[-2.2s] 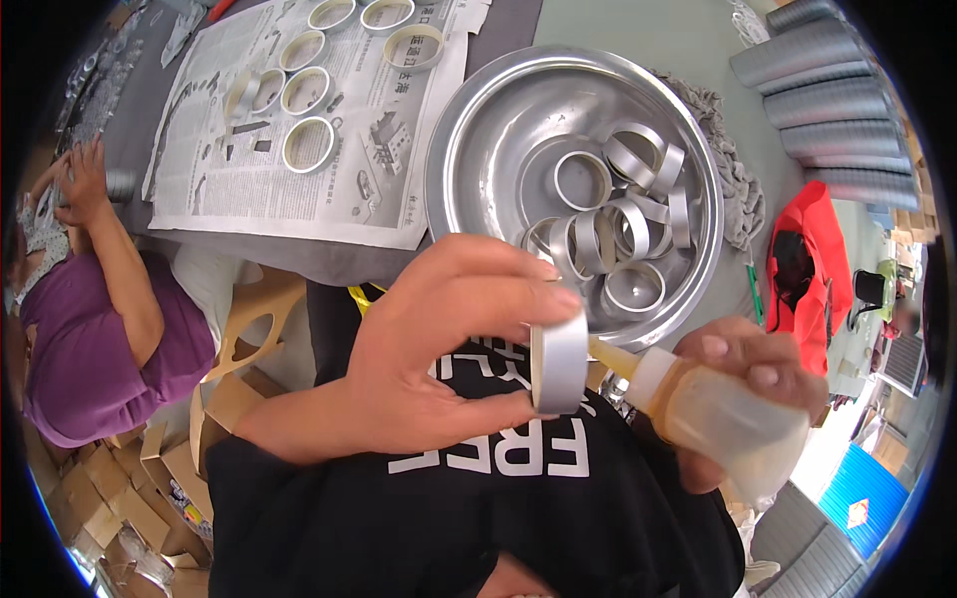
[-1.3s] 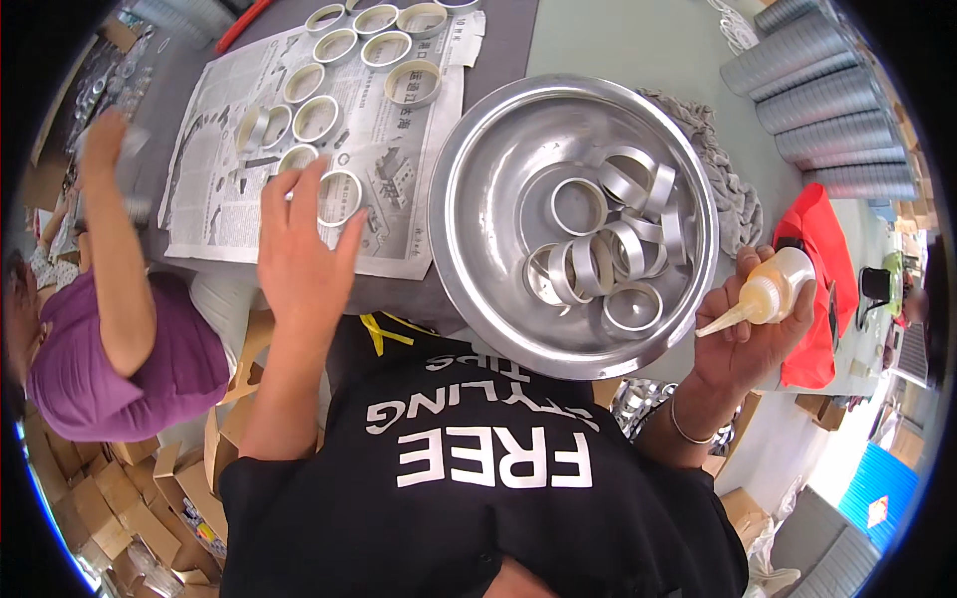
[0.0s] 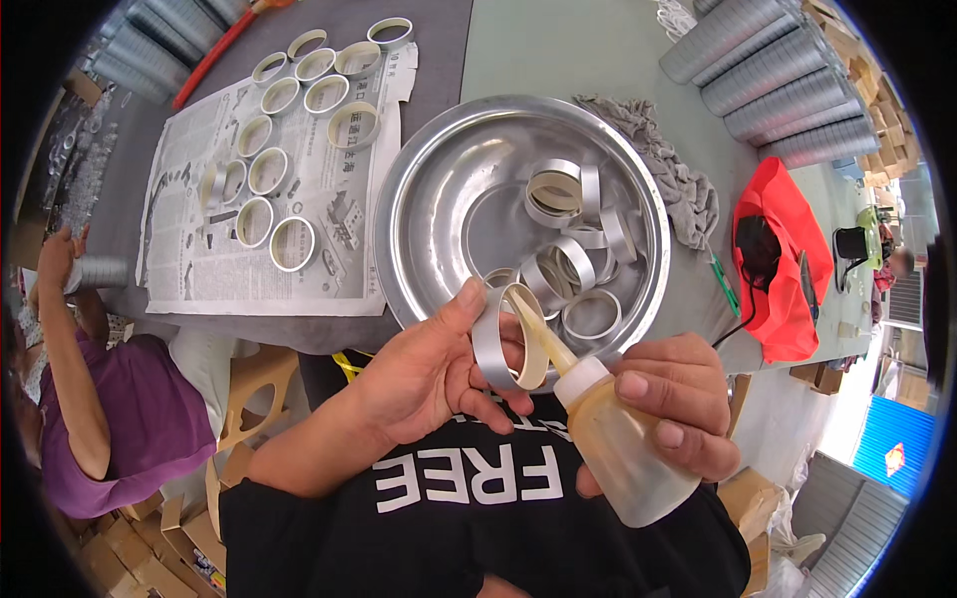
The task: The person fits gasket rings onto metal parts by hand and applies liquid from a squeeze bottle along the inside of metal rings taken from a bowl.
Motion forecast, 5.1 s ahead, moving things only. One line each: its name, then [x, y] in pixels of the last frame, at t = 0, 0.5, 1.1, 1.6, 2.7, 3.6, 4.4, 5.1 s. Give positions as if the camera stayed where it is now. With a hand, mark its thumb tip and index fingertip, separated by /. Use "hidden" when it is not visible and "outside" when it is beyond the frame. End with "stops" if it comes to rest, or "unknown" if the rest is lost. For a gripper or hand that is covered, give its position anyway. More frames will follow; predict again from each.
translucent squeeze bottle: [621, 441] [656, 436] [708, 320] [736, 264] [709, 272] [647, 448] [674, 401] [722, 271]
silver metal ring: [510, 338] [526, 343] [539, 387] [360, 301] [276, 208] stops
silver metal ring: hidden hidden hidden hidden [444, 328] [475, 359] [509, 384] [363, 283]
left hand: [459, 276]/[534, 327] [532, 406]/[528, 276] [549, 397]/[588, 380] [384, 333]/[356, 255] [462, 357]/[453, 276] [438, 353]/[496, 317] [492, 413]/[505, 360] [378, 317]/[347, 262]
right hand: [577, 481]/[671, 429] [600, 482]/[706, 411] [748, 318]/[701, 257] [771, 249]/[718, 230] [752, 263]/[702, 236] [609, 514]/[716, 415] [644, 483]/[716, 334] [757, 264]/[709, 238]

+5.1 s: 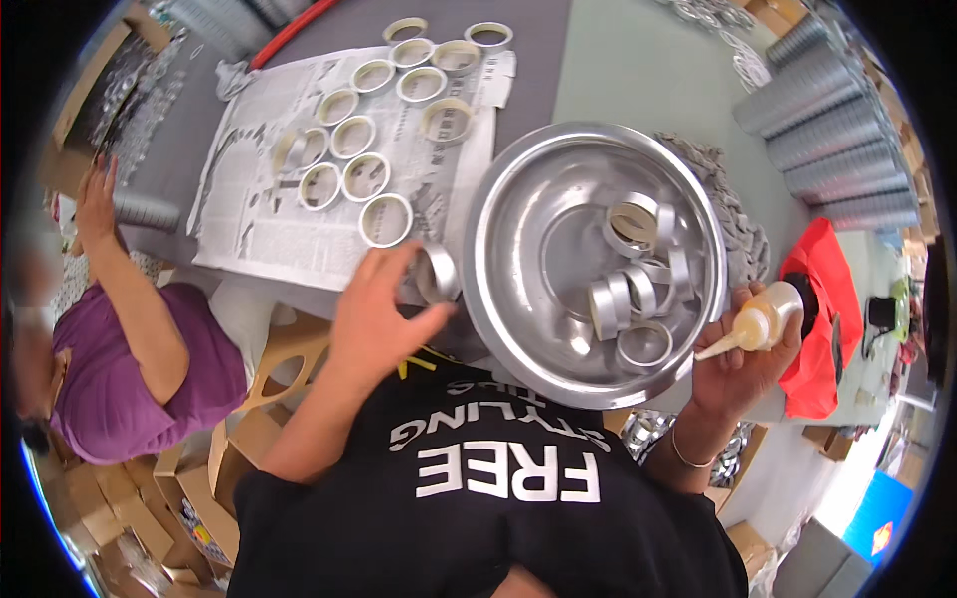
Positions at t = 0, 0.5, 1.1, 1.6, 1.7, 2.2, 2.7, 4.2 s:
translucent squeeze bottle: [766, 318] [774, 322] [761, 326] [761, 334] [764, 335] [730, 319] [689, 454] [758, 315]
silver metal ring: [435, 274] [439, 214] stops
silver metal ring: hidden hidden [610, 234] [625, 241] [621, 243] [639, 365] [589, 348] [437, 292]
left hand: [443, 309]/[419, 250] [583, 253]/[588, 192] [594, 249]/[585, 207] [607, 273]/[602, 215] [608, 277]/[603, 218] [608, 401]/[631, 313] [564, 346]/[589, 325] [449, 337]/[424, 255]
right hand: [797, 316]/[759, 286] [807, 327]/[773, 294] [797, 333]/[766, 297] [797, 340]/[766, 302] [800, 341]/[768, 303] [782, 327]/[732, 275] [638, 512]/[746, 436] [788, 305]/[746, 279]

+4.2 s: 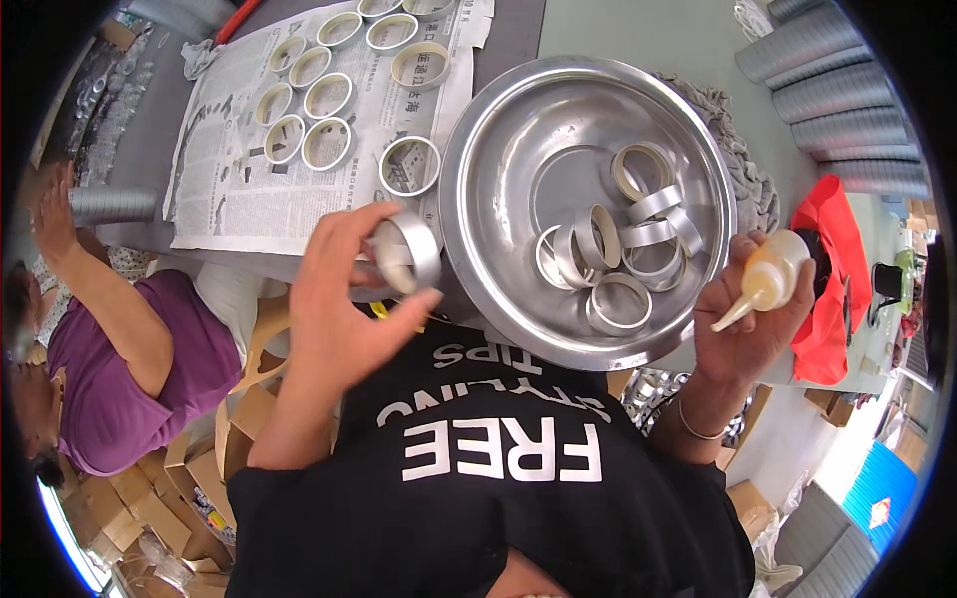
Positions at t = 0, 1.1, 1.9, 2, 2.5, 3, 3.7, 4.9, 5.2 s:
translucent squeeze bottle: [773, 272] [723, 260] [695, 428] [704, 427] [746, 338] [742, 268] [775, 280] [705, 447] [741, 424]
silver metal ring: [404, 253] [273, 195] stops
silver metal ring: hidden [597, 260] [567, 315] [571, 320] [596, 356] [451, 283] [334, 186] stops
silver metal ring: hidden hidden [580, 233] [580, 233] [580, 233] [580, 233] [577, 224] [591, 334] [607, 364]
left hand: [430, 301]/[396, 212] [590, 298]/[588, 203] [550, 298]/[576, 275] [566, 357]/[581, 260] [557, 375]/[609, 316] [467, 329]/[450, 235] [573, 258]/[578, 186] [585, 398]/[587, 268] [569, 399]/[612, 305]
right hand: [805, 264]/[760, 232] [782, 264]/[725, 221] [631, 467]/[752, 407] [639, 468]/[757, 396] [766, 369]/[771, 274] [781, 256]/[732, 230] [812, 281]/[768, 240] [641, 482]/[753, 433] [698, 493]/[794, 377]

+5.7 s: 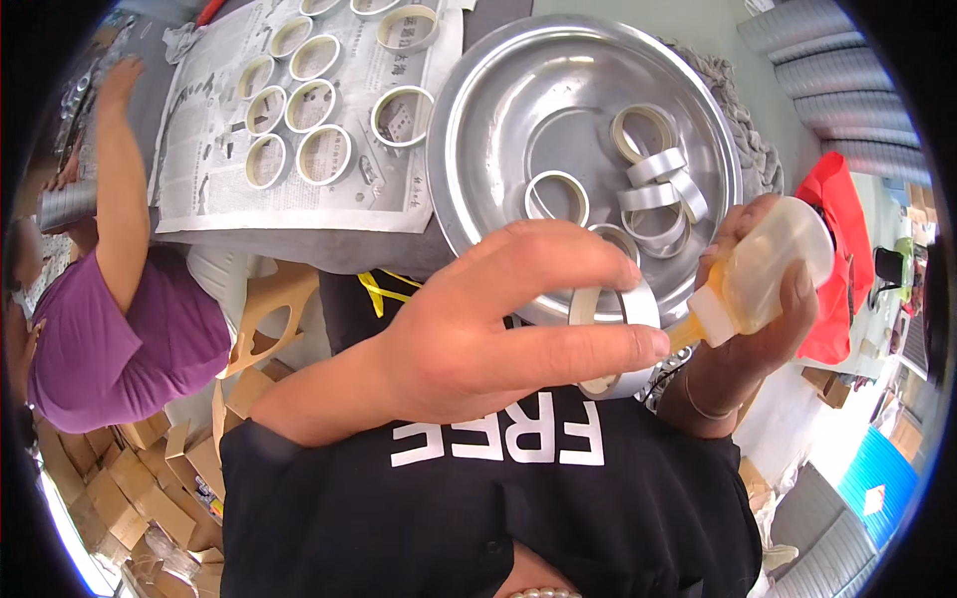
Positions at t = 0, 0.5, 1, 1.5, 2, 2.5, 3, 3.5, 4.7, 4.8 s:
translucent squeeze bottle: [763, 272] [786, 245] [797, 271] [724, 418] [711, 428] [759, 379] [741, 253] [795, 258] [718, 408] [722, 409]
silver metal ring: [615, 338] [351, 209] [303, 149] stops
silver metal ring: [556, 202] [556, 202] [564, 211] [577, 270] [597, 291] [620, 329] [618, 353] [342, 152] [336, 146] [336, 146]
silver metal ring: [610, 250] [610, 250] [610, 250] [610, 250] [610, 250] [610, 250] [610, 250] [610, 250] [581, 290] [584, 291]
left hand: [583, 347]/[631, 340] [376, 244]/[351, 180] [533, 226]/[579, 178] [519, 200]/[589, 259] [586, 302]/[593, 240] [567, 357]/[632, 300] [585, 364]/[631, 356] [378, 192]/[346, 130] [552, 240]/[587, 270] [569, 271]/[587, 257]
right hand: [812, 256]/[750, 207] [820, 246]/[777, 207] [837, 280]/[794, 226] [667, 484]/[801, 397] [648, 456]/[773, 416] [734, 438]/[799, 314] [789, 232]/[725, 204] [827, 257]/[788, 222] [650, 456]/[781, 390] [652, 459]/[782, 393]

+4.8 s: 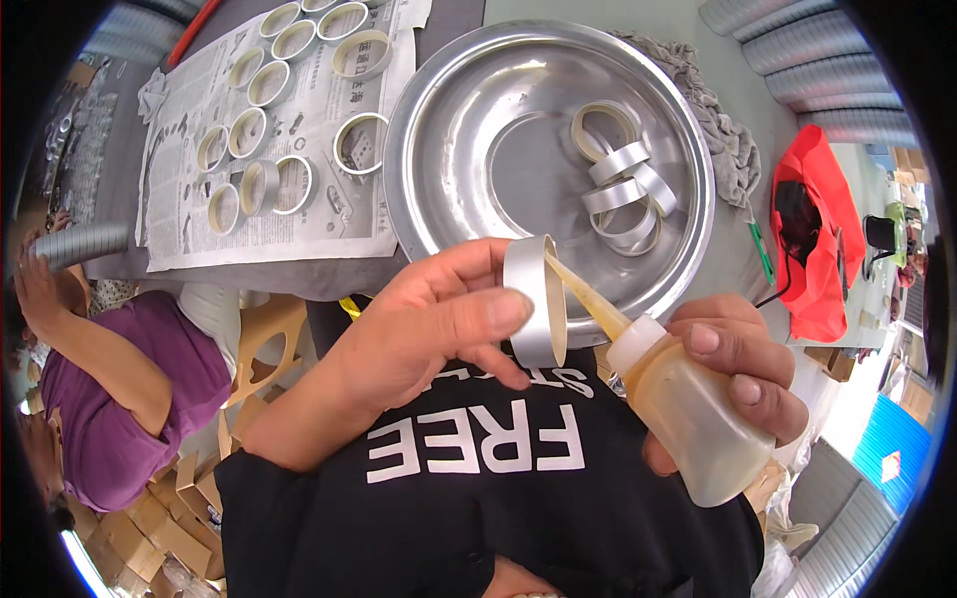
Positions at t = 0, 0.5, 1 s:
translucent squeeze bottle: [689, 411] [723, 392] [743, 294]
silver metal ring: [535, 302] [566, 339] [582, 358]
left hand: [511, 286]/[546, 264] [534, 390]/[572, 265] [555, 365]/[602, 362]
right hand: [622, 465]/[754, 390] [678, 468]/[770, 341] [792, 296]/[737, 223]

